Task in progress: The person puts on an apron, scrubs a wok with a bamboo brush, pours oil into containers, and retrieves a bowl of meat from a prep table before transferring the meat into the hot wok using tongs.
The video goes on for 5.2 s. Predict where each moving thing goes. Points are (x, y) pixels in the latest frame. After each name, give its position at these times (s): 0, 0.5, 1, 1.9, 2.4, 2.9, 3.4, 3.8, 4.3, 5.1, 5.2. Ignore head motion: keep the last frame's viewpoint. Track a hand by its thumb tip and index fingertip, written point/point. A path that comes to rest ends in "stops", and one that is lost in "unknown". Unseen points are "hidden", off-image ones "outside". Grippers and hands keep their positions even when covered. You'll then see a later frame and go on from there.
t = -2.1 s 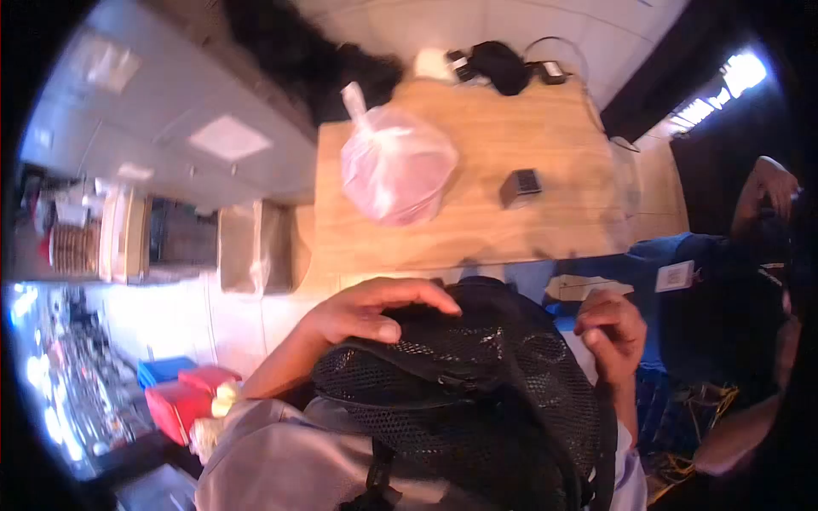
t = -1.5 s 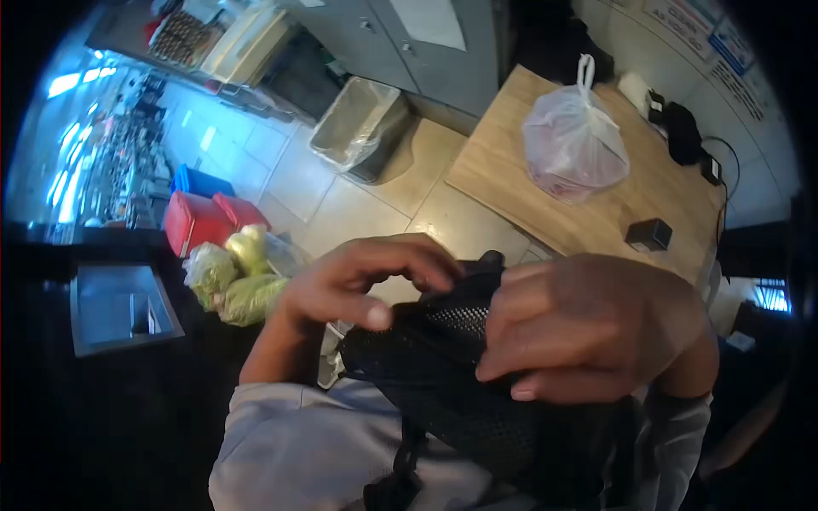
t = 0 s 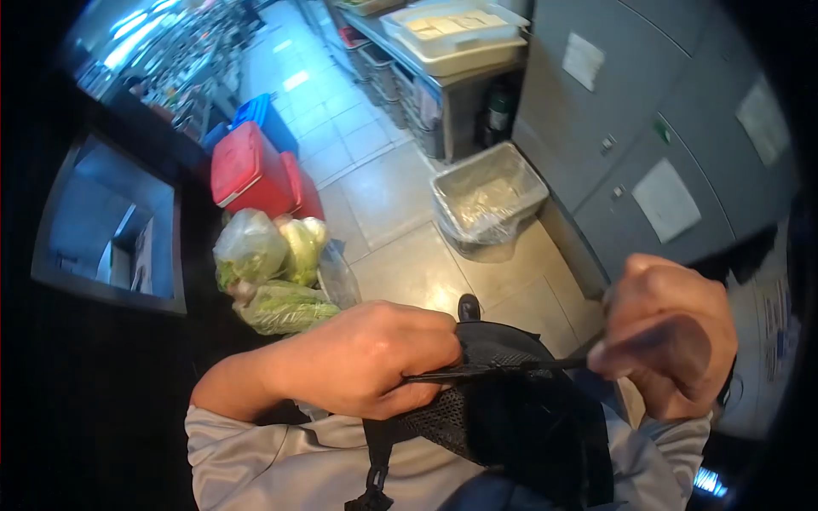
left hand: (438, 391)/(441, 369) (377, 162)/(394, 150) (277, 86)/(280, 82) (257, 37)/(251, 38) (265, 16)/(260, 17) (239, 25)/(235, 30) (246, 17)/(255, 21) (238, 21)/(241, 27) (206, 42)/(212, 40) (184, 71)/(184, 74) (181, 73)/(179, 76)
right hand: (595, 379)/(612, 355) (470, 51)/(476, 50) (332, 36)/(315, 29) (288, 29)/(282, 28) (272, 8)/(269, 9) (246, 9)/(244, 9) (261, 5)/(258, 5) (251, 9)/(249, 8) (214, 32)/(212, 31) (178, 66)/(176, 66) (177, 70)/(176, 70)

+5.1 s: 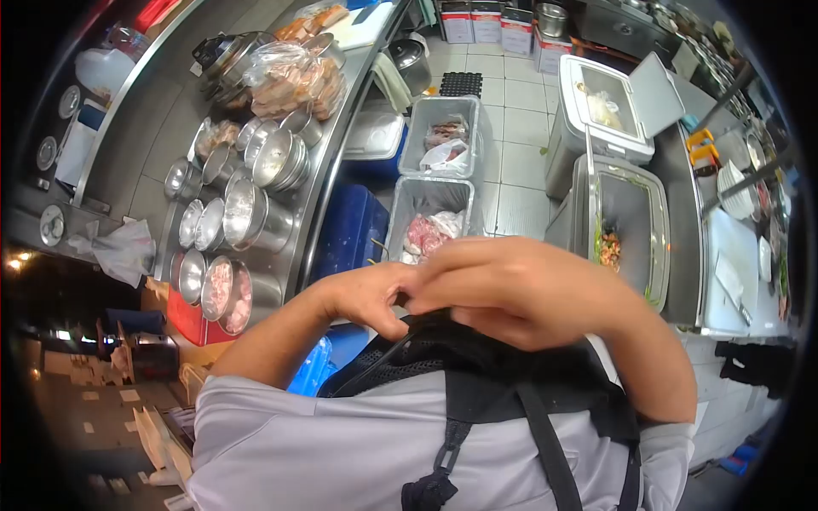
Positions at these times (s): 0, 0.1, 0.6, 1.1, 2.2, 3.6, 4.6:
left hand: (391, 331)/(443, 306) (422, 296)/(455, 268) (436, 78)/(435, 78) outside outside outside outside
right hand: (469, 311)/(432, 304) (456, 281)/(420, 275) (465, 53)/(461, 51) outside outside outside outside

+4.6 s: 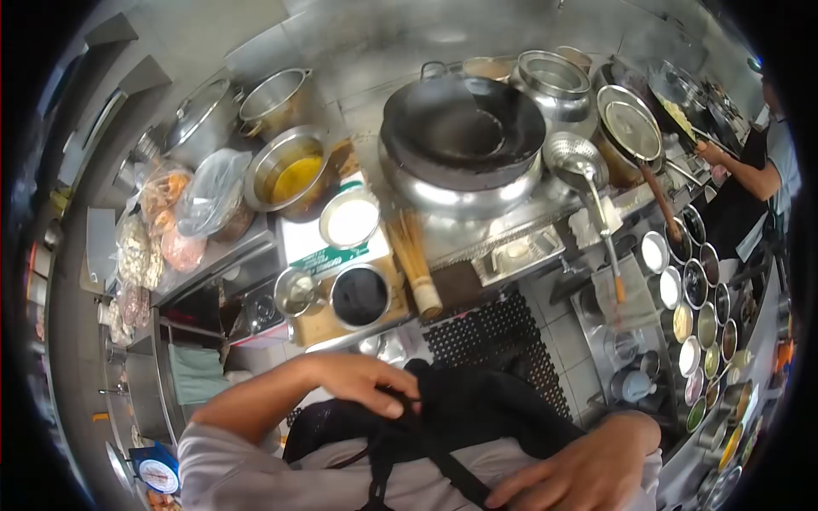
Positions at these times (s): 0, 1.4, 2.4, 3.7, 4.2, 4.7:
left hand: (394, 422)/(415, 411) (477, 467)/(474, 451) (509, 415)/(511, 412) (552, 337)/(552, 326) (501, 353)/(506, 332) (456, 269)/(433, 252)
right hand: outside (720, 273)/(708, 290) (633, 335)/(620, 336) (566, 282)/(566, 281) (599, 283)/(600, 282) (643, 306)/(642, 306)

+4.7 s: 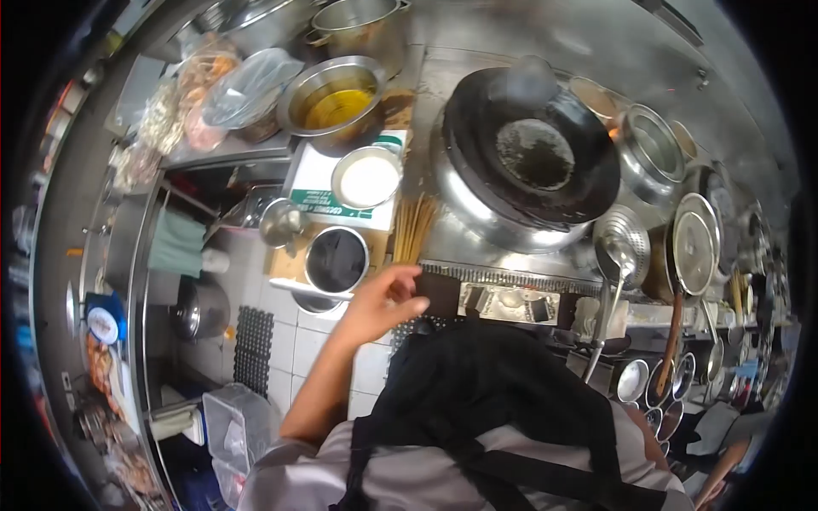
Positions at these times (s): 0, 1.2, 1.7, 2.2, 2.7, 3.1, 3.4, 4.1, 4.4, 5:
bamboo wok brush: (410, 234) (635, 124) (512, 132) (515, 132) (608, 169) (505, 125) (589, 174) (534, 167) (565, 122) (554, 120)
black wok: (532, 147) (532, 147) (532, 147) (539, 149) (543, 147) (549, 144) (549, 140) (559, 141) stops
dark gray cloth: (336, 259) (347, 248) (499, 272) (548, 222) (544, 221) (541, 224) (540, 223) (520, 235) (516, 220) (520, 210)
left hand: (424, 310)/(416, 274) (349, 254)/(327, 224) (477, 256)/(479, 239) (531, 202)/(535, 207) (536, 201)/(534, 202) (536, 205)/(533, 207) (535, 205)/(534, 207) (492, 212)/(510, 224) (484, 192)/(502, 199) (516, 184)/(518, 189)
right hand: (589, 417)/(589, 415) (668, 235)/(667, 160) (545, 153)/(544, 144) (548, 149)/(544, 140) (660, 195)/(650, 172) (547, 152)/(543, 143) (623, 192)/(616, 181) (586, 177)/(574, 163) (595, 142)/(590, 132) (582, 134)/(577, 125)

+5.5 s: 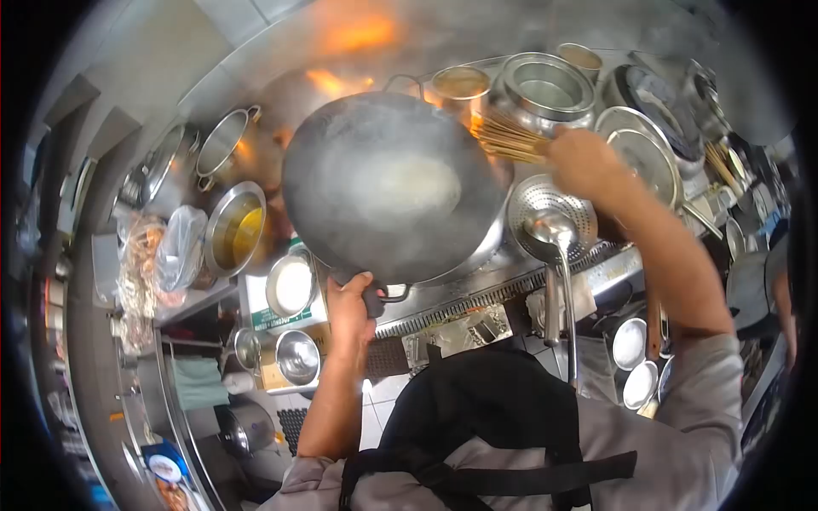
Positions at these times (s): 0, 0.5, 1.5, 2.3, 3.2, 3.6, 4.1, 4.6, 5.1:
bamboo wok brush: (514, 141) (455, 201) (441, 223) (387, 177) (404, 170) (414, 121) (428, 153) (394, 193) (350, 306)
black wok: (391, 187) (445, 163) (392, 180) (399, 183) (408, 180) stops
dark gray cloth: (369, 296) (379, 295) (356, 304) (293, 362) stops
left hand: (369, 275)/(358, 261) (387, 297)/(346, 261) (353, 289)/(341, 285) (448, 267)/(441, 261) (436, 272)/(432, 266) (435, 268)/(431, 261) (435, 270)/(432, 263) (398, 253)/(388, 231) (367, 343)/(354, 326)
right hand: (556, 170)/(541, 146) (453, 245)/(461, 218) (488, 211)/(471, 195) (412, 191)/(412, 177) (429, 191)/(434, 180) (431, 141)/(439, 134) (450, 166)/(455, 163) (448, 274)/(442, 244) (656, 295)/(638, 291)

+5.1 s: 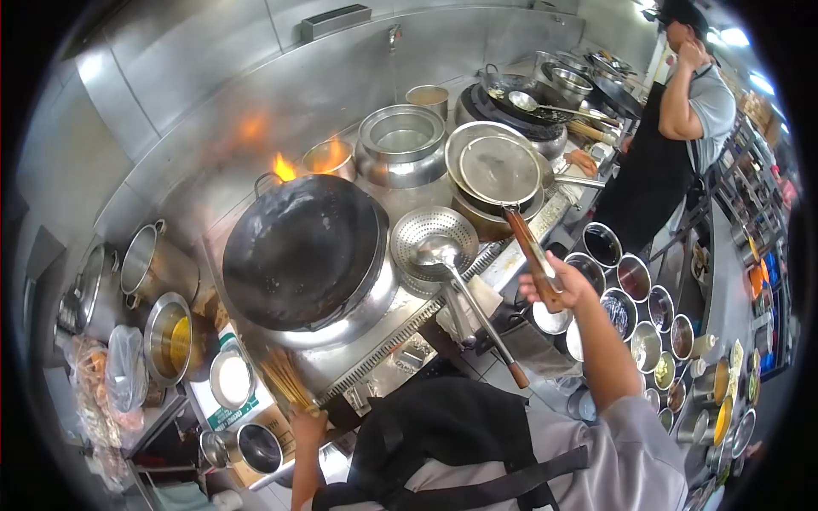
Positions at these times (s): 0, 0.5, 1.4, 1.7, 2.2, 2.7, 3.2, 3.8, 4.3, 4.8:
dark gray cloth: (258, 447) (258, 447) (248, 441) (358, 402) (454, 231) (464, 210) (457, 204) (389, 239) (378, 249) (379, 255)
nested mesh strainers with long handles: (495, 166) (329, 146) (298, 236) stops
steel pot of dark oil: (489, 213) (489, 213) (489, 213) (489, 213) (489, 213) (488, 193) (472, 166) (417, 187) (407, 185) (400, 182)
left hand: (317, 412)/(299, 400) (326, 379)/(308, 360) (239, 444)/(239, 426) (330, 395)/(357, 372) (439, 209)/(454, 218) (470, 198)/(461, 200) (454, 187)/(443, 192) (378, 223)/(383, 227) (367, 233)/(375, 235) (369, 240)/(381, 240)
right hand: (543, 257)/(527, 263) (410, 281)/(402, 273) (455, 370)/(449, 368) (498, 360)/(492, 359) (554, 202)/(549, 205) (534, 188)/(535, 188) (518, 128)/(522, 127) (435, 118)/(436, 117) (412, 115)/(414, 113) (393, 114)/(395, 116)

